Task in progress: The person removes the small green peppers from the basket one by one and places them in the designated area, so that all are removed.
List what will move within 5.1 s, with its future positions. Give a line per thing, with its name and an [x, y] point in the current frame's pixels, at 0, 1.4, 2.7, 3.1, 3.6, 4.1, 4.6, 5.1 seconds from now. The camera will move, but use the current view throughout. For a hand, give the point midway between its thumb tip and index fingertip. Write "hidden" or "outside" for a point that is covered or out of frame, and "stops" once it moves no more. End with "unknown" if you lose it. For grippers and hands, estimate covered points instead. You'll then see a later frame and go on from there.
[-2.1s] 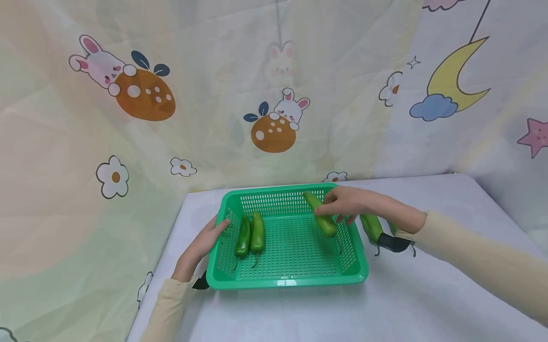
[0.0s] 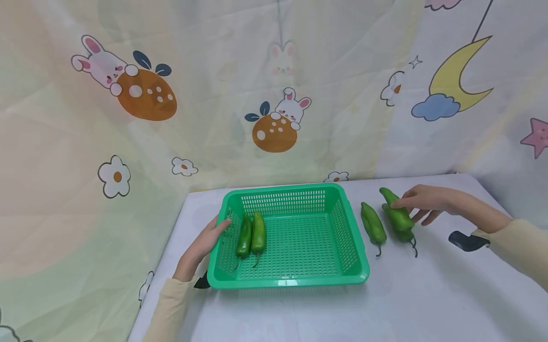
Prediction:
green pepper: [396, 211] [411, 222] [407, 218] stops
right hand: [401, 209] [421, 217] unknown

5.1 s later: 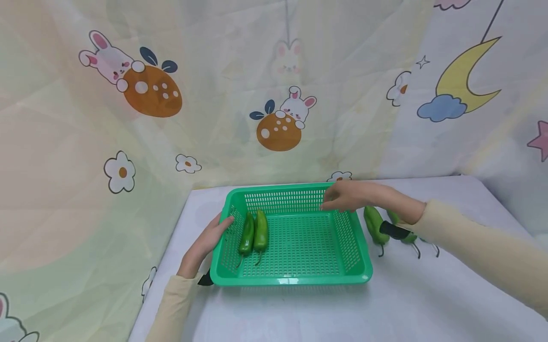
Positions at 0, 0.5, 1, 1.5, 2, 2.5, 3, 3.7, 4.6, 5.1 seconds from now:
green pepper: [261, 231] [261, 231] [261, 231] [261, 231] [261, 231] [261, 231] [262, 230] [268, 234] [292, 227] [301, 223]
right hand: [325, 211] [309, 222] [293, 225] [280, 233] [269, 234] [263, 233] [262, 232] [268, 234] [295, 229] [306, 226]

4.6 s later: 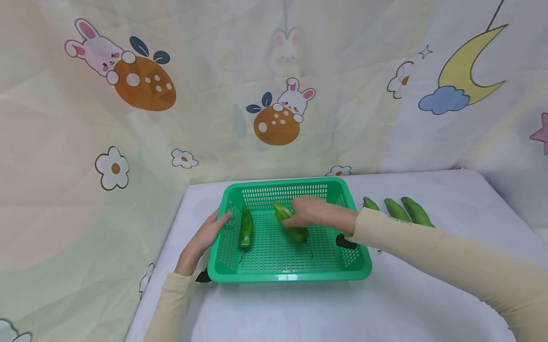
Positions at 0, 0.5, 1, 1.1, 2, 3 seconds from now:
green pepper: [290, 223] [300, 220] [310, 217] [313, 217] [339, 219] [386, 215]
right hand: [293, 225] [305, 222] [316, 217] [318, 217] [347, 218] [391, 218]

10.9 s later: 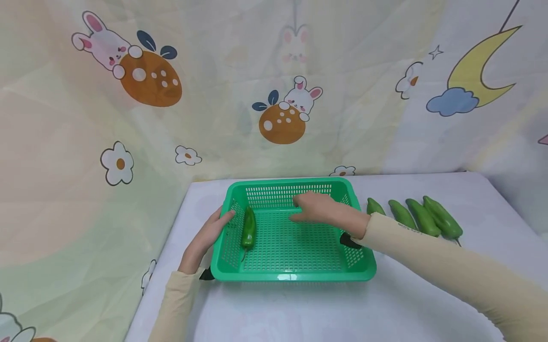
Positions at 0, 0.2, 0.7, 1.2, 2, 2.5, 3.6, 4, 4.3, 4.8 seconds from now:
dark green pepper: [248, 229] [248, 229] [248, 229] [248, 229] [255, 230] [261, 228] [283, 221] [297, 223] [304, 223] [319, 219]
right hand: [295, 215] [282, 221] [261, 229] [251, 230] [255, 233] [260, 230] [286, 223] [303, 224] [312, 223] [329, 219]

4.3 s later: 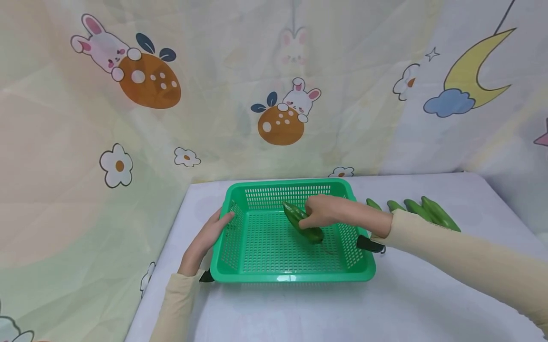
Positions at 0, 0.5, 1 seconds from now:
dark green pepper: [303, 224] [319, 220] hidden
right hand: [311, 224] [328, 220] unknown

